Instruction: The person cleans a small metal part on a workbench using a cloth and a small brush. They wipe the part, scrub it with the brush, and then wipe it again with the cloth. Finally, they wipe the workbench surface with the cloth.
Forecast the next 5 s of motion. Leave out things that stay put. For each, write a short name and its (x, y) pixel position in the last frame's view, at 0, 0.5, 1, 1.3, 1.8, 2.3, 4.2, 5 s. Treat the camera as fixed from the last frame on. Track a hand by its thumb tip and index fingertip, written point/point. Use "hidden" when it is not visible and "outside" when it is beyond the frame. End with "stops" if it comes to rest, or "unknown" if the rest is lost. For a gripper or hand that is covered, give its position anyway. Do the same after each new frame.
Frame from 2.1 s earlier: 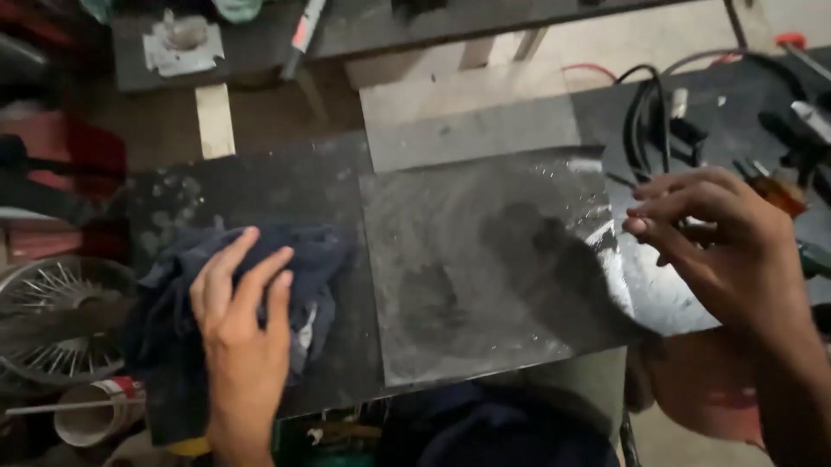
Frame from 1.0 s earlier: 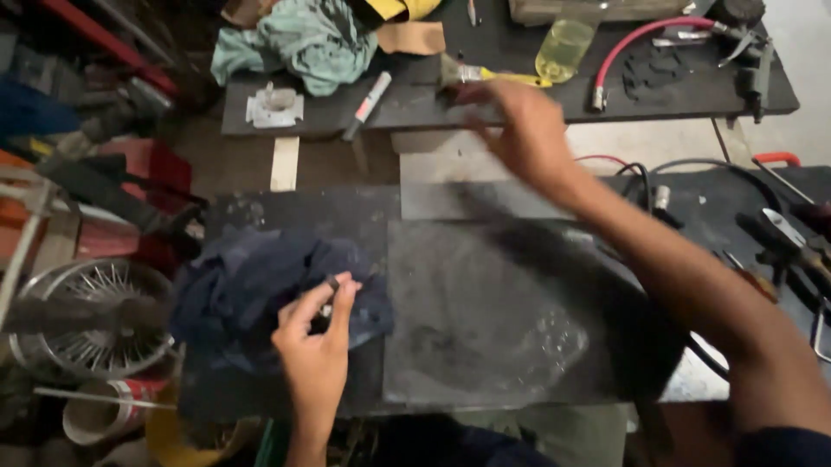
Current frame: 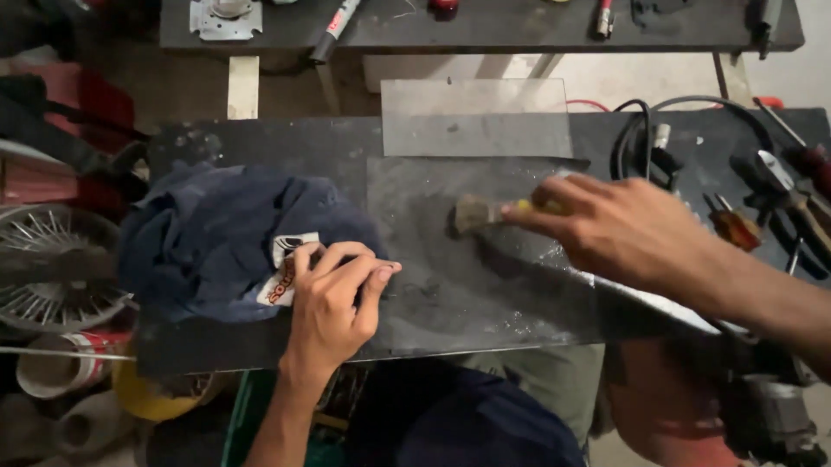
small yellow-handled brush: (506, 211) (530, 202) hidden hidden hidden hidden hidden hidden
right hand: (569, 229)/(503, 208) (590, 211)/(554, 189) (463, 235)/(506, 263) (457, 220)/(489, 246) (495, 174)/(507, 197) (484, 218)/(534, 276) unknown

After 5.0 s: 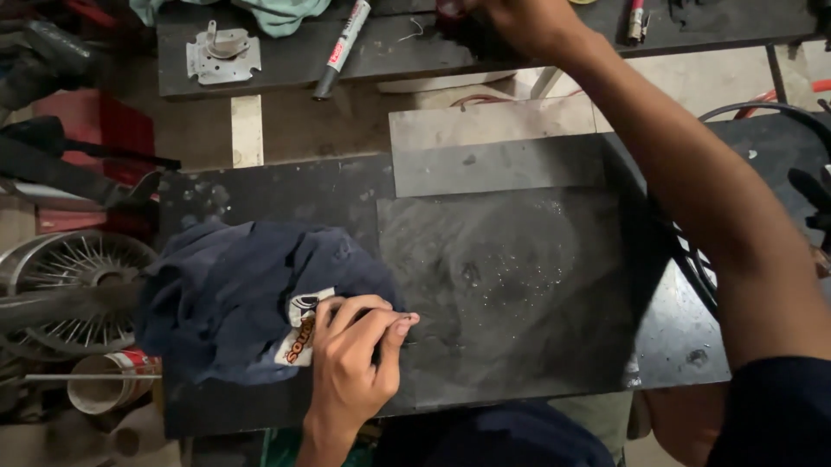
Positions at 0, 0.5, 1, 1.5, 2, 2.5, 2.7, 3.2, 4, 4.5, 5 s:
U-shaped flat metal part: hidden hidden hidden (523, 362) (534, 363) (585, 311) (582, 271) (560, 289) (547, 280) (487, 278) (507, 303)
small yellow-handled brush: hidden (460, 4) (475, 23) (475, 23) (475, 23) (475, 23) (475, 23) hidden hidden hidden hidden
left hand: (401, 318)/(411, 325) (405, 322)/(413, 329) (403, 329)/(412, 338) (507, 362)/(529, 347) (541, 350)/(556, 322) (516, 241)/(526, 238) (481, 247)/(485, 237) (462, 285)/(467, 272) (466, 311)/(457, 263) (474, 353)/(456, 263) (469, 357)/(453, 263)

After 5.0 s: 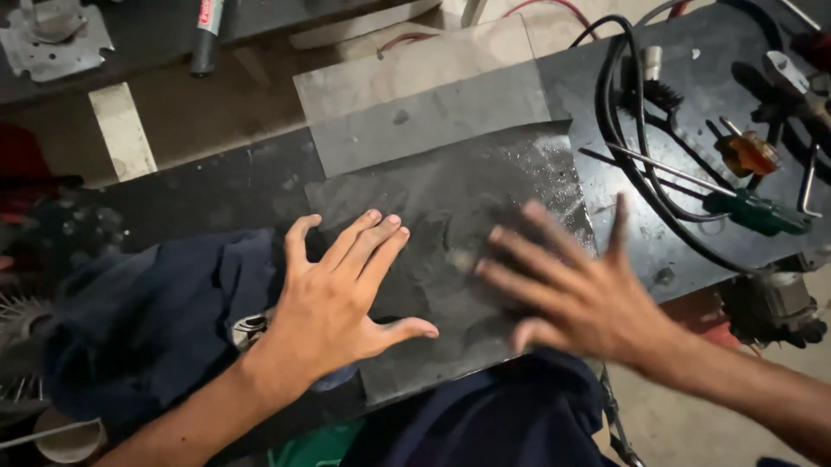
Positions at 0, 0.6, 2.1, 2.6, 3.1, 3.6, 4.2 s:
U-shaped flat metal part: (470, 266) (468, 247) (477, 226) (466, 292) hidden hidden hidden
left hand: (441, 331)/(403, 236) (444, 335)/(397, 215) stops
right hand: (497, 350)/(472, 259) (492, 331)/(466, 244) (491, 317)/(467, 234) (496, 357)/(465, 275) (474, 352)/(438, 272) (475, 322)/(446, 241) (474, 332)/(446, 257)

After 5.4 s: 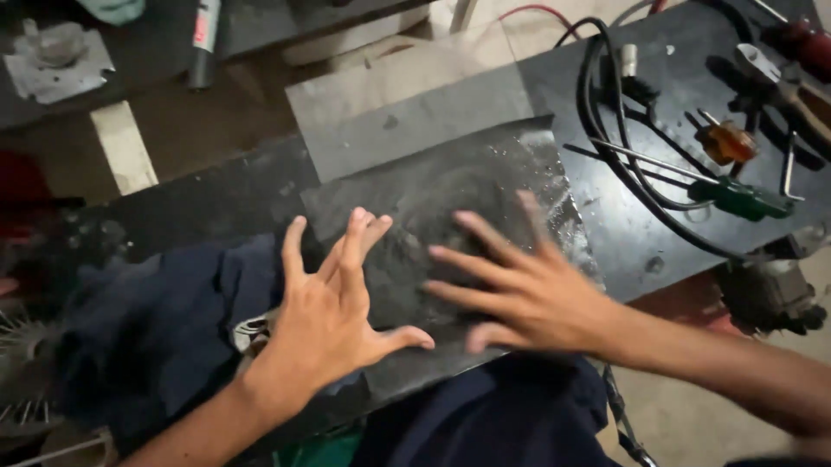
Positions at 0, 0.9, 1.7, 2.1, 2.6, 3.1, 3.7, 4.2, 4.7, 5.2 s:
dark blue cloth: (169, 327) (169, 327) (169, 327) (169, 327) (169, 327) (169, 327) (188, 322) (189, 331) (175, 328) (167, 327)
U-shaped flat metal part: hidden (443, 260) (443, 194) (442, 160) (467, 159) (483, 252) (504, 257) hidden hidden hidden
left hand: (436, 343)/(362, 219) (435, 329)/(366, 214) (434, 332)/(365, 215) (433, 327)/(369, 217) (431, 324)/(367, 215) (431, 318)/(372, 215) (348, 337)/(336, 315) (328, 270)/(334, 242) (286, 246)/(307, 225) (301, 236)/(285, 224)
right hand: (464, 339)/(425, 264) (458, 265)/(476, 231) (458, 220)/(474, 174) (460, 159)/(464, 99) (465, 163)/(482, 146) (519, 282)/(521, 285) (519, 275)/(552, 291) (366, 301)/(388, 285) (350, 257)/(315, 204) (328, 254)/(308, 239)

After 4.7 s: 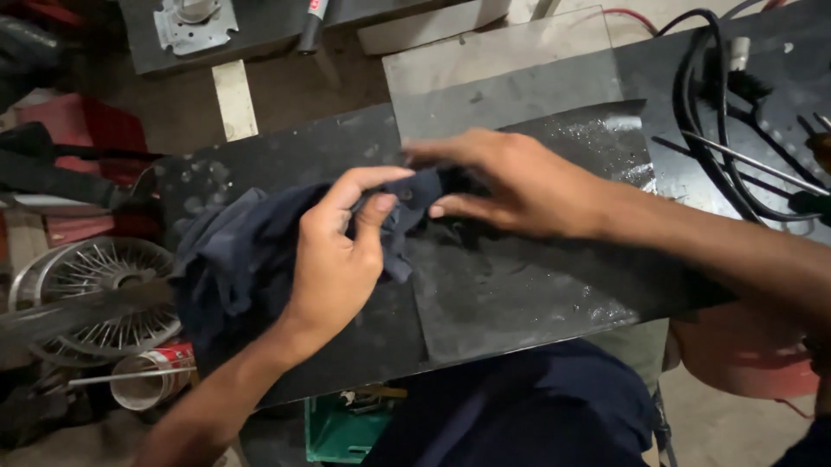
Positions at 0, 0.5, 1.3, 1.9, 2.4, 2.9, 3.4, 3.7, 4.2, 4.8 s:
dark blue cloth: (275, 253) (272, 248) (273, 247) (278, 244) (277, 244) (282, 241) (286, 243) (287, 243) stops
U-shaped flat metal part: hidden hidden (395, 184) (395, 182) (398, 173) (407, 168) (416, 163) (420, 165) (417, 154) (418, 144)
left hand: (387, 190)/(406, 175) (400, 184)/(386, 172) (373, 149)/(387, 157) (377, 150)/(391, 158) (362, 145)/(381, 155) (419, 190)/(402, 149) (396, 170)/(393, 148) (396, 175)/(401, 155) (364, 163)/(387, 147) (392, 179)/(392, 188)
right hand: (436, 215)/(411, 160) (425, 202)/(406, 187) (437, 178)/(428, 187) (437, 177)/(424, 185) (439, 166)/(433, 176) (454, 160)/(456, 165) (449, 198)/(442, 199) (442, 192)/(441, 204) (438, 187)/(434, 194) (440, 179)/(435, 184)

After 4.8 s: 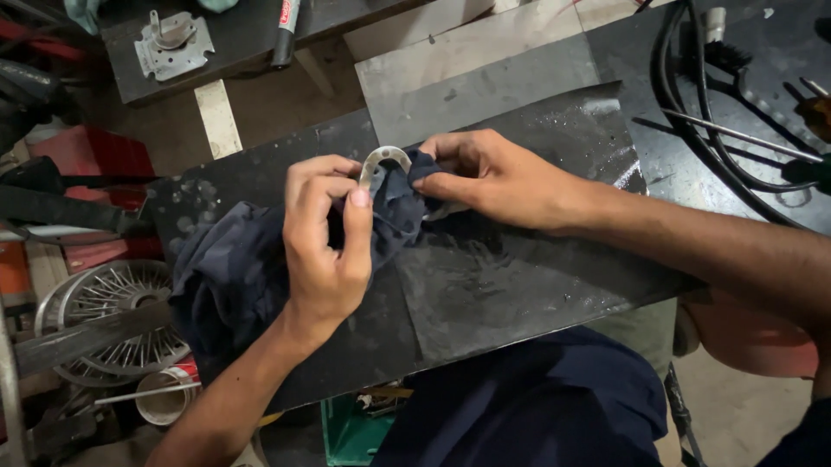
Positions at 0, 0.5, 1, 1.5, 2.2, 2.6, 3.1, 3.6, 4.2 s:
dark blue cloth: (270, 259) (268, 260) (268, 259) (266, 266) (273, 258) (278, 256) (268, 252) (273, 240) (273, 240)
U-shaped flat metal part: (383, 153) (372, 158) (367, 154) (360, 157) (434, 149) (470, 153) (492, 194) (495, 208) (492, 212)
left hand: (356, 190)/(360, 199) (338, 183)/(346, 211) (335, 185)/(341, 206) (338, 190)/(343, 206) (429, 226)/(394, 158) (394, 205)/(401, 163) (322, 163)/(310, 134) (443, 232)/(433, 186) (460, 252)/(434, 192)
right hand: (409, 185)/(406, 190) (415, 182)/(407, 191) (440, 199)/(404, 117) (363, 176)/(370, 142) (443, 178)/(418, 142) (490, 184)/(460, 132) (547, 210)/(517, 179) (526, 291)/(499, 232) (518, 305)/(495, 229)

